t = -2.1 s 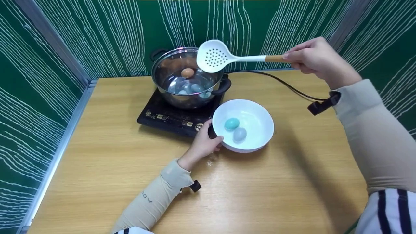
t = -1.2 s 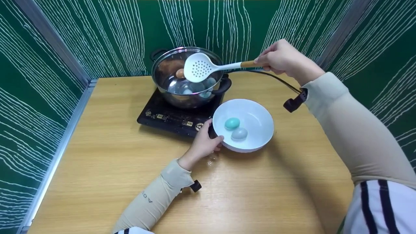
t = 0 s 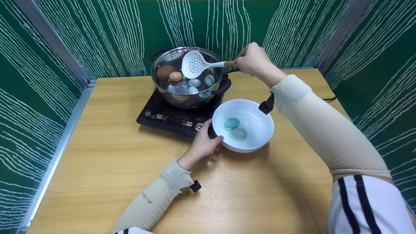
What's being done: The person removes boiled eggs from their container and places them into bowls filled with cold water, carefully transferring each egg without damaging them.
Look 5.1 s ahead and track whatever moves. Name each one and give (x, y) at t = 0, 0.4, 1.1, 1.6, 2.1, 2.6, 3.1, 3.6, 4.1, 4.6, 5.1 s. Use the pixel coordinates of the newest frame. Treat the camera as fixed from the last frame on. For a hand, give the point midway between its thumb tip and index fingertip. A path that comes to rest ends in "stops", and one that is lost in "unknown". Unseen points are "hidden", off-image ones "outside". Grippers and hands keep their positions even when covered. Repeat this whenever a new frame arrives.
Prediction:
white slotted spoon with wooden handle: (207, 65) (201, 64) (194, 75) (193, 85) (193, 85) (193, 86) (193, 84) (199, 78) (205, 76) (217, 69) (226, 68)
brown egg: (176, 76) (176, 76) (176, 76) (171, 90) (172, 91) (172, 90) (172, 88) (178, 82) (185, 80) (197, 68) (206, 67)
right hand: (243, 62) (236, 64) (227, 73) (229, 79) (231, 78) (230, 81) (235, 80) (242, 74) (251, 72) (264, 67) (273, 65)

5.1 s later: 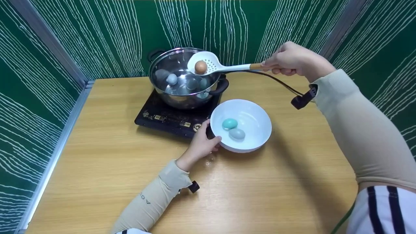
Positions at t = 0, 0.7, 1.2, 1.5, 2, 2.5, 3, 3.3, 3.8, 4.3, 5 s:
white slotted spoon with wooden handle: (224, 68) (234, 63) (242, 62) (249, 63) (258, 66) (268, 74) (265, 92) (261, 102) (253, 114) (250, 116) (252, 106)
brown egg: (201, 67) (210, 60) (219, 59) (225, 59) (233, 64) (242, 74) (240, 96) (235, 109) (227, 126) (223, 133) (234, 135)
right hand: (269, 65) (282, 62) (291, 62) (299, 63) (311, 66) (320, 74) (320, 88) (316, 95) (307, 103) (301, 103) (307, 96)

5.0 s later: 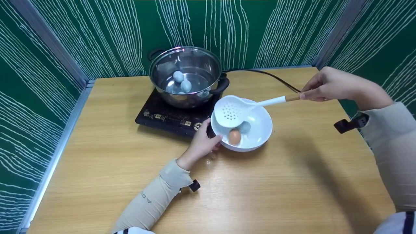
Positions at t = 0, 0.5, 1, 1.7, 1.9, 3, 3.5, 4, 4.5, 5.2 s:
white slotted spoon with wooden handle: (252, 106) (260, 90) (267, 71) (256, 58) (251, 56) (221, 57) (217, 61) (214, 65) (211, 73) (203, 80)
right hand: (307, 96) (314, 88) (318, 74) (309, 62) (304, 59) (268, 54) (258, 58) (251, 60) (246, 63) (241, 68)

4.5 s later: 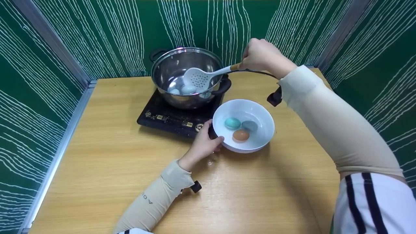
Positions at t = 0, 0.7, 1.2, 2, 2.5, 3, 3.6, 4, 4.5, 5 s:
white slotted spoon with wooden handle: (213, 75) (205, 82) (201, 87) (197, 87) (204, 81) (200, 77) (202, 83) (202, 81) (209, 74) (215, 70)
pale blue egg: (188, 90) hidden hidden (177, 90) (187, 88) (181, 90) (177, 88) (180, 84) (187, 74) (195, 69)
right hand: (248, 65) (243, 70) (241, 73) (237, 78) (242, 73) (238, 71) (242, 74) (244, 73) (251, 68) (259, 67)

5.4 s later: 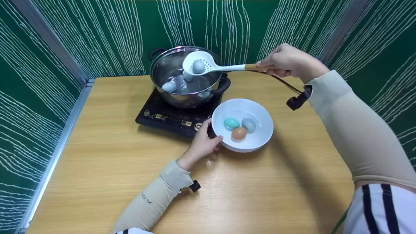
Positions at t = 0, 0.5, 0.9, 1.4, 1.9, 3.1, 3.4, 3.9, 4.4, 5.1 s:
white slotted spoon with wooden handle: (218, 68) (223, 67) (229, 67) (236, 67) (244, 68) (265, 73) (270, 79) (265, 96) (259, 106) (251, 116)
pale blue egg: (199, 66) (203, 65) (209, 65) (217, 63) (224, 64) (245, 70) (248, 78) (243, 99) (235, 114) (227, 133)
right hand: (264, 67) (270, 67) (278, 68) (286, 69) (295, 72) (321, 79) (325, 84) (322, 93) (316, 100) (306, 105)

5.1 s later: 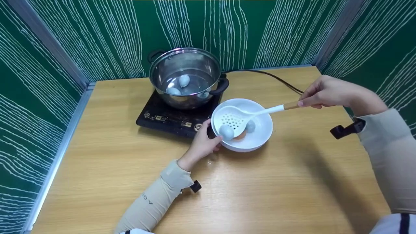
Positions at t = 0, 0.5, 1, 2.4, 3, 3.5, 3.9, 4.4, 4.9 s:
white slotted spoon with wooden handle: (251, 115) (253, 106) (265, 83) (242, 55) (228, 56) (218, 61) (211, 65) (202, 72) (191, 81)
pale blue egg: (226, 132) (241, 138) stops
right hand: (305, 103) (311, 96) (319, 83) (292, 54) (275, 53) (259, 54) (246, 62) (233, 68) (223, 75)

